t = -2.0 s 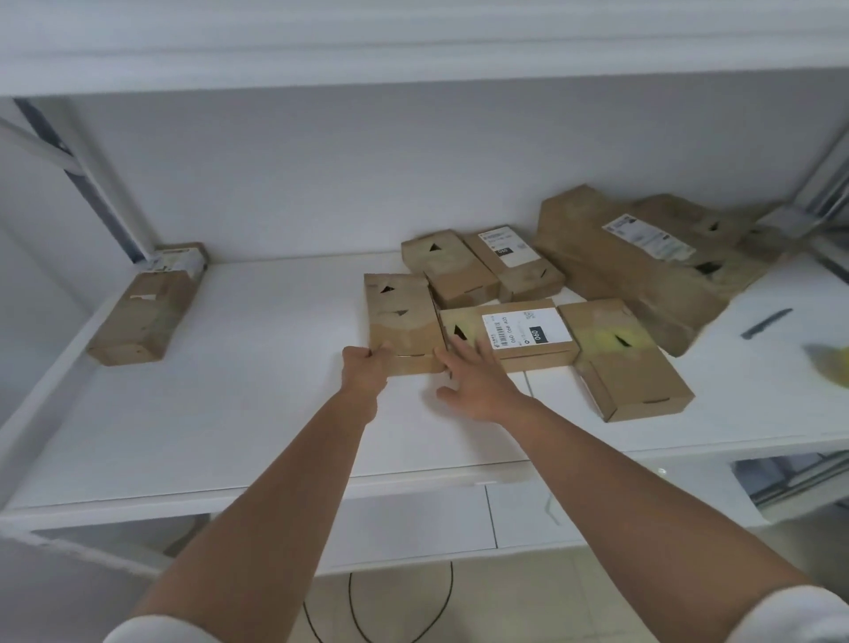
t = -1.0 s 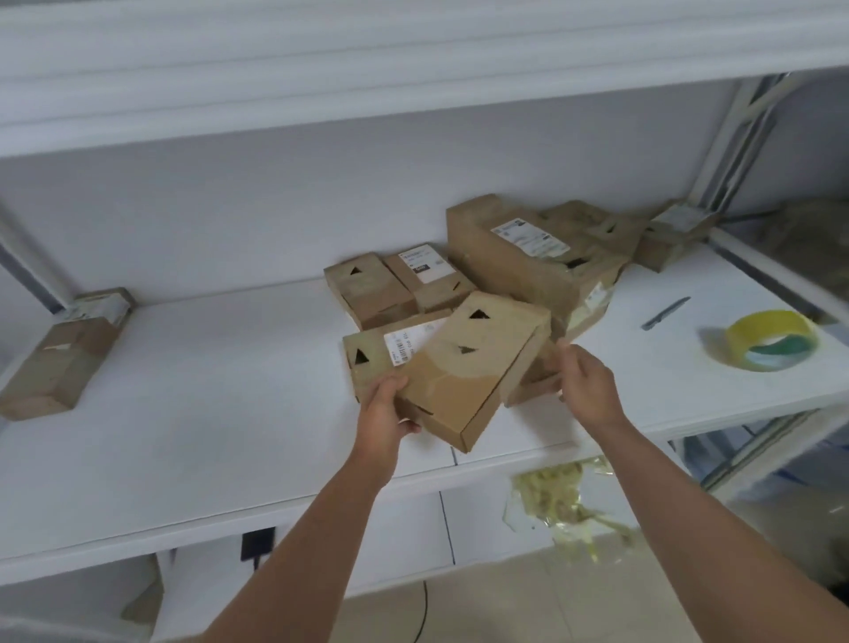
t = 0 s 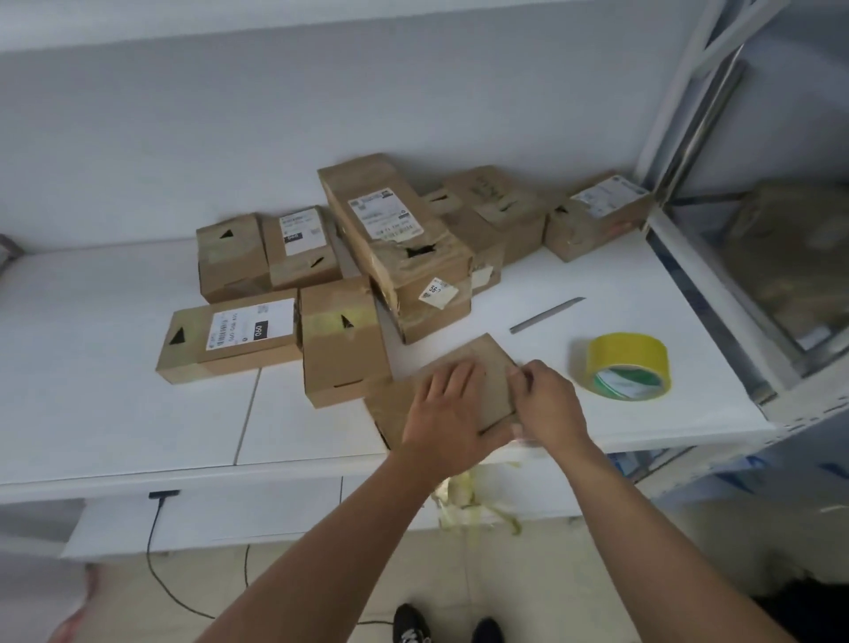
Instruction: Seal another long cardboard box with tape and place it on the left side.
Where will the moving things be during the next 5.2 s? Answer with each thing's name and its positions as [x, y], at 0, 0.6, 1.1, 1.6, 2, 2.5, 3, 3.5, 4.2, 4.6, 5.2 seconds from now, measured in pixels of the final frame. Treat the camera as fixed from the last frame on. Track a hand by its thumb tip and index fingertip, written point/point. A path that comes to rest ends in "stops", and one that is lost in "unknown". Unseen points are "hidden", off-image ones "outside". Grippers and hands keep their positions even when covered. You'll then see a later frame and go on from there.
long flat cardboard box: [444, 402] [447, 405] [447, 402] [445, 404] [450, 409] [466, 411] [460, 421] stops
yellow tape roll: [627, 366] [627, 366] [627, 366] [627, 366] [627, 366] [623, 370] [620, 375] [623, 379] [644, 347] [608, 341] [565, 373]
left hand: [514, 423]/[476, 364] [472, 393]/[460, 350] [436, 388]/[440, 363] [495, 397]/[471, 359] [516, 410]/[474, 373] [558, 365]/[555, 338] [555, 363]/[557, 361] [540, 358]/[552, 370] [570, 333]/[569, 328] [504, 323]/[509, 324] [451, 321]/[457, 330]
right hand: [517, 368]/[517, 382] [505, 363]/[517, 380] [506, 355]/[516, 371] [506, 354]/[518, 368] [522, 332]/[535, 343] [610, 339]/[637, 359] [616, 359]/[650, 375] [622, 367]/[647, 380] [651, 329]/[670, 349] [612, 311]/[636, 337] [551, 369]/[546, 335]

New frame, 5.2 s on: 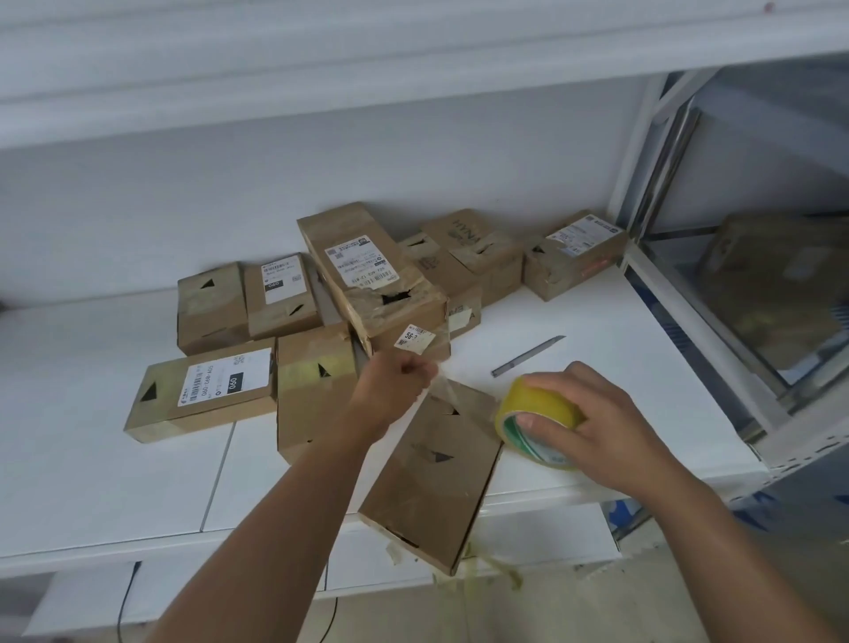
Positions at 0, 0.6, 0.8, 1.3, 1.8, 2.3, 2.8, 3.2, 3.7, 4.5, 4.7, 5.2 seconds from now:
long flat cardboard box: [434, 472] [437, 468] [438, 470] [439, 471] [440, 471] [439, 469] [442, 474] [448, 481] [456, 472] stops
yellow tape roll: [541, 422] [542, 463] [542, 460] [538, 459] [540, 463] [541, 466] [539, 461] [544, 455] [540, 419] [590, 400] [597, 398] [597, 398]
left hand: [425, 368]/[432, 378] [421, 381]/[419, 396] [419, 383]/[423, 395] [421, 384]/[426, 394] [421, 387]/[424, 395] [407, 394]/[420, 396] [481, 406]/[465, 370] [478, 390]/[455, 392] [477, 379]/[453, 373] [487, 372]/[466, 378] [449, 371]/[443, 381] [436, 380]/[424, 386]
right hand: [522, 421]/[516, 384] [516, 444]/[492, 428] [514, 443]/[493, 429] [511, 445]/[490, 432] [514, 449]/[494, 436] [514, 452]/[494, 436] [524, 454]/[490, 422] [531, 450]/[516, 392] [541, 418]/[518, 361] [556, 382]/[564, 371] [501, 355]/[502, 334] [455, 369]/[458, 375]

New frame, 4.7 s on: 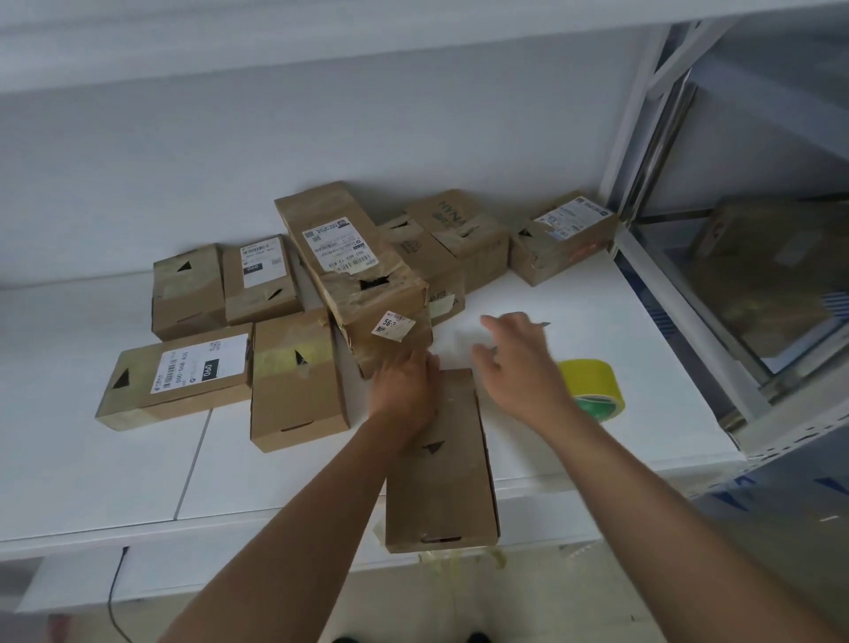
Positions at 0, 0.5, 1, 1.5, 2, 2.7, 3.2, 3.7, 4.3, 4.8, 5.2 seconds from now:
long flat cardboard box: [440, 459] [441, 457] [439, 457] [442, 458] [445, 456] [435, 461] [419, 454] [414, 453] [408, 453] [390, 459] [398, 457]
yellow tape roll: [588, 390] [588, 390] [588, 390] [588, 390] [539, 397] [573, 382] [510, 370] [481, 374] [477, 387] [446, 403] [458, 397]
left hand: [429, 358]/[424, 368] [416, 367]/[405, 373] [404, 365]/[402, 378] [416, 360]/[396, 370] [475, 371]/[443, 373] [460, 360]/[440, 372] [429, 356]/[421, 358] [416, 366]/[416, 353] [412, 362]/[415, 350] [413, 352]/[412, 348] [392, 340]/[396, 348]
right hand: [480, 344]/[482, 321] [435, 356]/[439, 362] [420, 366]/[428, 368] [449, 350]/[461, 317] [527, 362]/[534, 362] [574, 345]/[567, 357] [523, 333]/[518, 329] [511, 338]/[506, 336] [495, 351]/[491, 356] [451, 362]/[457, 371] [448, 398]/[468, 351]

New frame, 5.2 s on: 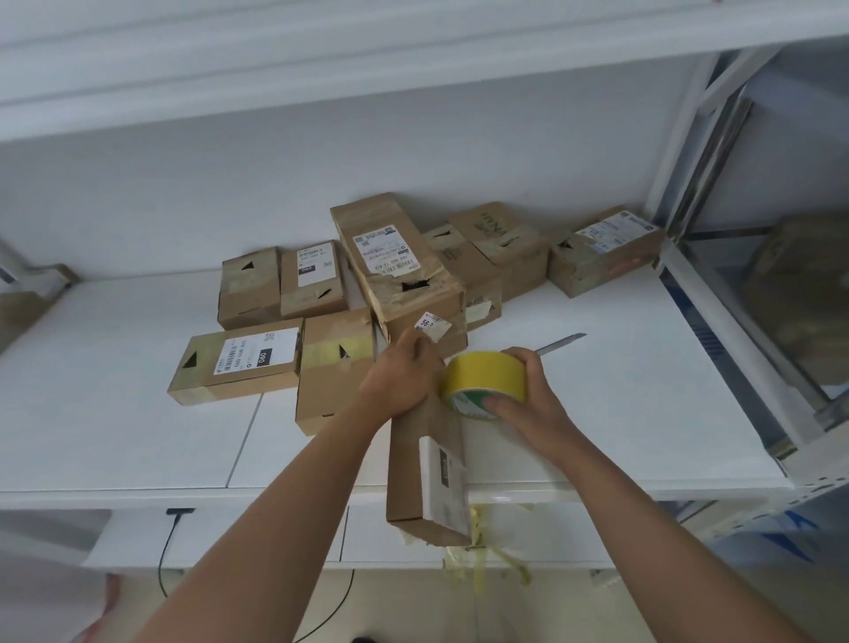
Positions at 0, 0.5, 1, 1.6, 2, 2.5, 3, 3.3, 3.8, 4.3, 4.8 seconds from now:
long flat cardboard box: [427, 448] [480, 452] [462, 455] stops
yellow tape roll: [484, 383] [494, 366] [470, 380] [472, 382] [489, 378] [505, 379] [536, 378] [538, 382] [539, 387] [543, 396] [542, 396]
left hand: [428, 338]/[431, 347] [438, 361]/[449, 368] [426, 383]/[432, 363] [482, 423]/[431, 360] [482, 419]/[437, 354] [496, 422]/[443, 357] [497, 421]/[445, 359] [494, 421]/[447, 359] [495, 423]/[451, 361] [489, 378]/[463, 372] [488, 364]/[466, 378]
right hand: [477, 395]/[499, 353] [495, 381]/[502, 363] [483, 390]/[492, 381] [494, 390]/[502, 366] [492, 390]/[497, 379] [519, 385]/[520, 384] [553, 383]/[553, 373] [560, 385]/[561, 373] [560, 394]/[563, 381] [554, 406]/[569, 405] [553, 405]/[567, 405]

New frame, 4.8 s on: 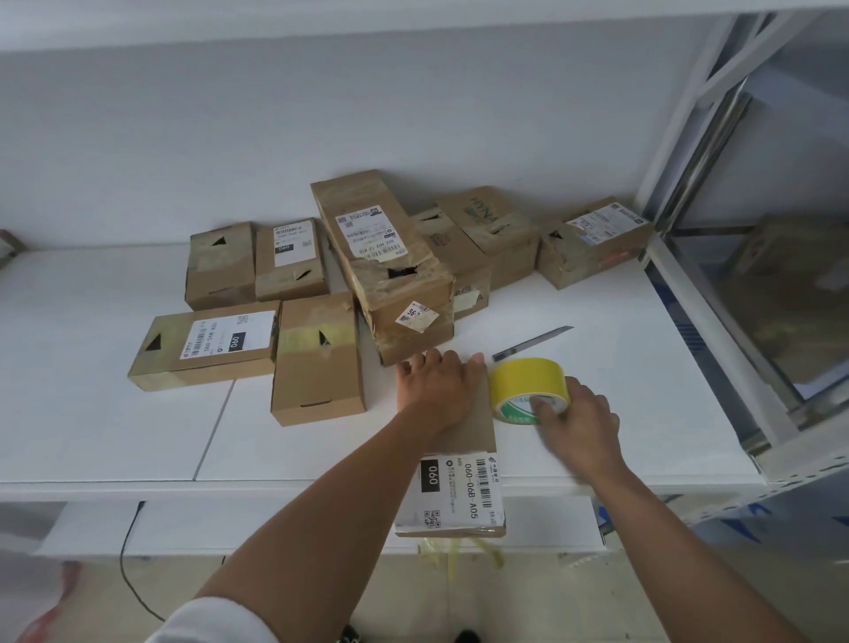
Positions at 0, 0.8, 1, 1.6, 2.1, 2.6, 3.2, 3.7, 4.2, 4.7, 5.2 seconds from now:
long flat cardboard box: [451, 448] [450, 448] [451, 449] [445, 452] [438, 451] [421, 451] [413, 446] [408, 438] [400, 440] [381, 446] [353, 453]
yellow tape roll: [529, 390] [529, 392] [530, 392] [528, 392] [469, 340] [443, 342] [451, 341] [471, 345] [464, 375] [436, 371] [389, 361]
left hand: [476, 355]/[451, 368] [466, 361]/[454, 365] [471, 352]/[458, 372] [482, 366]/[464, 367] [430, 333]/[441, 347] [395, 334]/[414, 352] [411, 336]/[426, 347] [409, 318]/[416, 344] [415, 330]/[408, 343] [391, 318]/[380, 334] [309, 317]/[343, 336]
right hand: [540, 399]/[553, 399] [539, 401]/[552, 396] [540, 402]/[552, 396] [540, 401]/[551, 397] [465, 360]/[472, 349] [450, 357]/[444, 350] [456, 361]/[454, 347] [497, 352]/[496, 339] [464, 391]/[467, 388] [428, 388]/[436, 396] [375, 375]/[396, 375]

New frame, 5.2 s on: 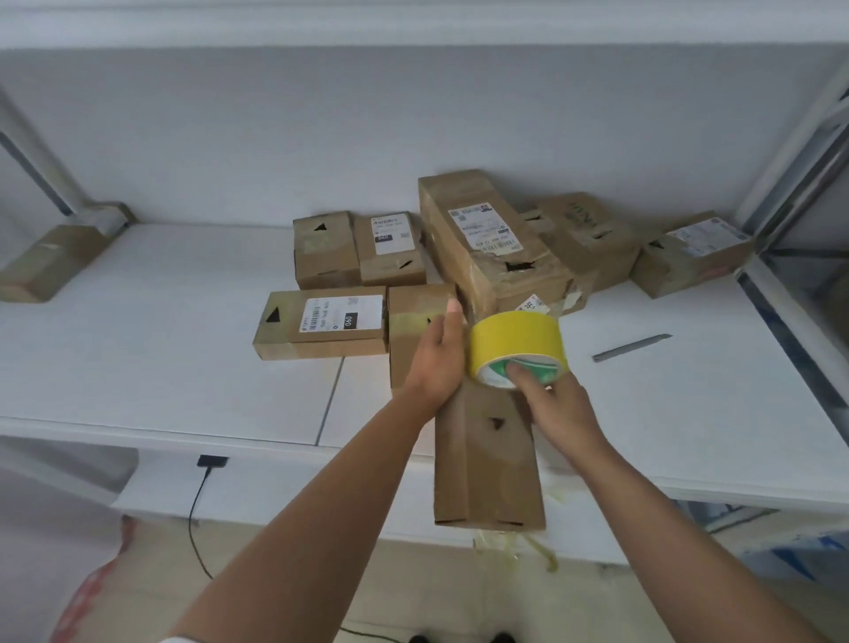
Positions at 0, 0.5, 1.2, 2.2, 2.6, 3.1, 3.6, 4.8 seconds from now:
long flat cardboard box: [486, 432] [461, 435] [461, 421] [578, 441] [557, 446] [561, 447] [550, 442] [549, 443]
yellow tape roll: [517, 350] [463, 342] [497, 331] [613, 375] [590, 377] [638, 389] [622, 379] [647, 383]
left hand: [455, 301]/[473, 323] [419, 324]/[437, 336] [424, 300]/[431, 327] [538, 338]/[527, 337] [547, 359]/[542, 360] [581, 376]/[556, 352] [575, 383]/[547, 350] [563, 373]/[558, 350]
right hand: [509, 362]/[517, 364] [443, 350]/[469, 354] [500, 341]/[499, 348] [641, 385]/[634, 372] [602, 383]/[617, 382] [666, 403]/[660, 381] [634, 386]/[643, 378] [670, 389]/[675, 377]

